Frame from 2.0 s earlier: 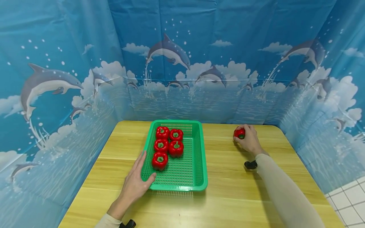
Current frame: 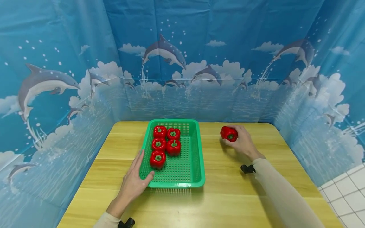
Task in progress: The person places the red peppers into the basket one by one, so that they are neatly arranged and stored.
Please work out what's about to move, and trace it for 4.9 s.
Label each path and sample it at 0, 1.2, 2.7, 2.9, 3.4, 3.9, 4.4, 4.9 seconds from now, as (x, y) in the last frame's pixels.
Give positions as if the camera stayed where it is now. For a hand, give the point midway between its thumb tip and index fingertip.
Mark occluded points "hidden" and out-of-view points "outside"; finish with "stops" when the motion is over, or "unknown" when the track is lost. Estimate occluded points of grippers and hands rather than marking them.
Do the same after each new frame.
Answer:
red bell pepper: (229, 134) (223, 136) (208, 136) (204, 137) (197, 141) (191, 144) (186, 148) (181, 151)
right hand: (232, 133) (228, 136) (213, 137) (210, 138) (202, 141) (196, 144) (189, 147) (185, 150)

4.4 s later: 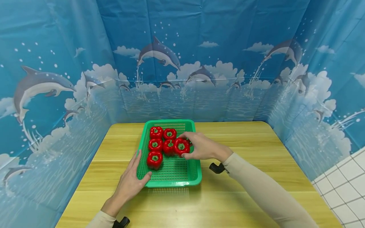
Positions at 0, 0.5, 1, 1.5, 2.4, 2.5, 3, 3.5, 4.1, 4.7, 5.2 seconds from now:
red bell pepper: (182, 147) (177, 150) (174, 151) (172, 153) (171, 157) (171, 157) (170, 159) stops
right hand: (185, 146) (181, 149) (178, 151) (176, 153) (175, 157) (175, 158) (176, 157) (176, 158) (178, 159) (180, 159) (184, 154)

